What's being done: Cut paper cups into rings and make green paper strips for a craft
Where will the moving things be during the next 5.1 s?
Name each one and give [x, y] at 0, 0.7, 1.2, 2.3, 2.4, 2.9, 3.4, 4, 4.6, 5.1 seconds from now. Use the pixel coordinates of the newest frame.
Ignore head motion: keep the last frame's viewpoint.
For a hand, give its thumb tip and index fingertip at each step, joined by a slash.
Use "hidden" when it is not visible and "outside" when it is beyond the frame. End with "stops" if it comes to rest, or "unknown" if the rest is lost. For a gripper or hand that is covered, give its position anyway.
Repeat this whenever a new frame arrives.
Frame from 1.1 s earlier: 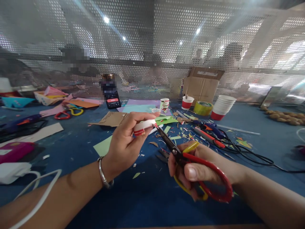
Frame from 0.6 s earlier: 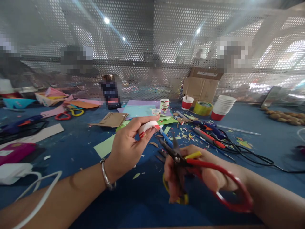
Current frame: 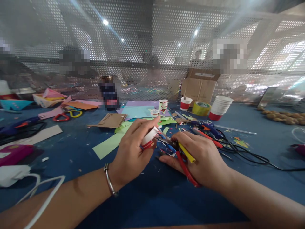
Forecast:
red and white paper cup base: [150, 137] [154, 140] [154, 141] [156, 143] [157, 145] [158, 148] [157, 149] [158, 153] [156, 154] [154, 148]
large scissors with red and yellow handles: [181, 155] [182, 152] [183, 152] [185, 147] [184, 148] [184, 150] [184, 150] [184, 153] [183, 154] [185, 150]
left hand: [155, 138]/[162, 119] [157, 143]/[160, 110] [158, 144]/[156, 110] [169, 141]/[162, 138] [170, 143]/[163, 141] [170, 145]/[164, 145] [170, 145]/[165, 147] [172, 148]/[165, 150] [169, 150]/[165, 152] [166, 143]/[163, 149]
right hand: [162, 158]/[172, 146] [172, 149]/[180, 150] [177, 147]/[182, 152] [181, 144]/[185, 145] [183, 145]/[184, 147] [187, 143]/[187, 149] [186, 143]/[186, 149] [187, 145]/[186, 150] [187, 146]/[185, 150] [177, 147]/[184, 150]

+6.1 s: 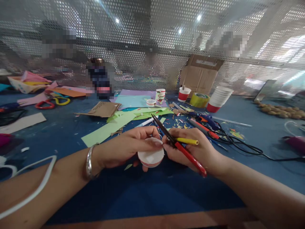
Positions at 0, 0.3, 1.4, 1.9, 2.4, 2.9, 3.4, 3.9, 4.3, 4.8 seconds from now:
red and white paper cup base: [151, 153] [151, 153] [152, 140] [153, 134] [156, 134] [147, 120] stops
large scissors with red and yellow handles: [178, 144] [180, 145] [183, 134] [180, 137] [180, 133] [179, 132] [176, 138] stops
left hand: [165, 143]/[161, 144] [166, 141]/[161, 143] [163, 142]/[161, 137] [161, 134]/[158, 126] [161, 137]/[162, 130] [149, 121]/[150, 119] [148, 122]/[147, 124] [152, 129]/[145, 128] [151, 126]/[147, 123] [151, 127]/[149, 123]
right hand: [165, 147]/[163, 148] [166, 146]/[166, 149] [166, 140]/[171, 139] [164, 141]/[171, 143] [165, 138]/[171, 139] [164, 135]/[179, 139] [163, 142]/[173, 141] [166, 140]/[176, 142] stops

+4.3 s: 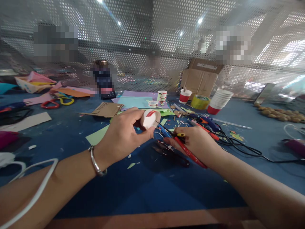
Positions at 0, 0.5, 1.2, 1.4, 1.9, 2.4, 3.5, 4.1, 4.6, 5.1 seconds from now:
red and white paper cup base: [151, 120] [151, 121] [150, 124] [148, 125] [147, 125] [148, 128] [145, 128] [141, 130] [141, 123] [143, 123]
large scissors with red and yellow handles: [179, 139] [178, 140] [178, 143] [177, 142] [177, 141] [176, 144] [176, 149] [175, 145] [185, 133] [185, 133]
left hand: [154, 126]/[150, 123] [154, 127]/[152, 123] [155, 133]/[157, 115] [153, 133]/[156, 118] [153, 135]/[154, 123] [154, 138]/[155, 127] [154, 138]/[157, 131] [150, 126]/[151, 125] [148, 123]/[148, 118] [147, 117]/[148, 122]
right hand: [167, 138]/[178, 143] [167, 138]/[177, 143] [168, 140]/[179, 145] [167, 140]/[178, 144] [167, 142]/[179, 145] [167, 144]/[179, 145] [173, 147]/[176, 148] [170, 143]/[179, 144] [179, 137]/[188, 136] [186, 135]/[186, 127]

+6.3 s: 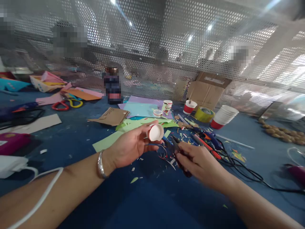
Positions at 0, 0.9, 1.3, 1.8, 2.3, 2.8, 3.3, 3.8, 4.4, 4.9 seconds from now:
red and white paper cup base: [155, 133] [160, 139] [161, 141] [161, 142] [160, 141] [158, 137] [163, 144] [163, 144] [161, 144] [163, 156]
small dark-handled snips: [180, 153] [174, 145] [174, 147] [173, 150] [173, 150] [176, 147] [176, 149] [175, 150] [187, 147] [179, 156]
left hand: [153, 127]/[159, 122] [163, 146]/[166, 130] [163, 149]/[167, 132] [163, 151]/[168, 132] [160, 145]/[170, 130] [162, 144]/[163, 129] [163, 153]/[168, 136] [161, 152]/[170, 137] [164, 146]/[170, 139] [172, 159]/[169, 163]
right hand: [177, 152]/[183, 162] [176, 146]/[177, 159] [174, 148]/[175, 161] [173, 149]/[179, 164] [172, 149]/[183, 162] [175, 145]/[182, 160] [175, 146]/[181, 163] [174, 149]/[184, 165] [176, 153]/[183, 154] [178, 158]/[172, 156]

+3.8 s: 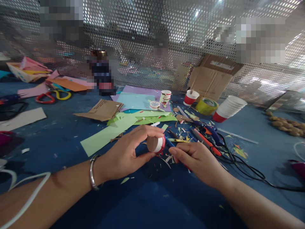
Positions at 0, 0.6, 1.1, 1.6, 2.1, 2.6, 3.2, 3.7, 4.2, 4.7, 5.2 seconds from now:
red and white paper cup base: [156, 144] [154, 143] [155, 157] [153, 165] [155, 166] [152, 164] [152, 171] [148, 147] [147, 146] [148, 150] [148, 150]
small dark-handled snips: [170, 150] [183, 148] [174, 157] [173, 161] [176, 155] [172, 159] [177, 157] [173, 146] [171, 153] [169, 154] [167, 156]
left hand: [153, 152]/[164, 136] [157, 146]/[165, 137] [165, 161]/[162, 163] [160, 160]/[150, 167] [165, 162]/[157, 170] [158, 161]/[149, 166] [169, 167]/[160, 173] [157, 146]/[156, 146] [156, 147]/[149, 150] [155, 149]/[146, 153] [155, 151]/[145, 154]
right hand: [169, 149]/[179, 165] [170, 155]/[179, 154] [173, 159]/[166, 156] [166, 163]/[164, 167] [163, 167]/[170, 167] [163, 162]/[164, 168] [163, 172]/[173, 175] [170, 148]/[172, 155] [166, 154]/[177, 164] [166, 156]/[177, 168] [164, 156]/[176, 168]

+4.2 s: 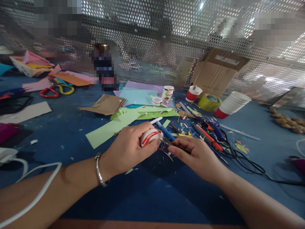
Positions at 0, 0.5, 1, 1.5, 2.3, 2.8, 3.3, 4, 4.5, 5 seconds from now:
red and white paper cup base: [151, 139] [152, 142] [151, 142] [150, 140] [150, 142] [150, 134] [157, 137] [159, 139] [158, 139] [156, 135]
small dark-handled snips: [174, 146] [171, 147] [170, 149] [168, 149] [167, 150] [171, 148] [169, 146] [169, 145] [173, 141] [170, 144]
left hand: [159, 140]/[152, 143] [158, 142]/[149, 146] [158, 144]/[149, 147] [156, 141]/[149, 146] [158, 145]/[157, 143] [157, 136]/[155, 130] [155, 141]/[168, 127] [153, 146]/[170, 129] [160, 152]/[168, 126] [158, 146]/[165, 123]
right hand: [168, 147]/[179, 157] [168, 148]/[179, 160] [167, 148]/[178, 160] [166, 148]/[176, 159] [168, 149]/[181, 161] [173, 141]/[176, 157] [172, 140]/[176, 163] [171, 142]/[180, 165] [174, 138]/[180, 160] [172, 142]/[179, 162]

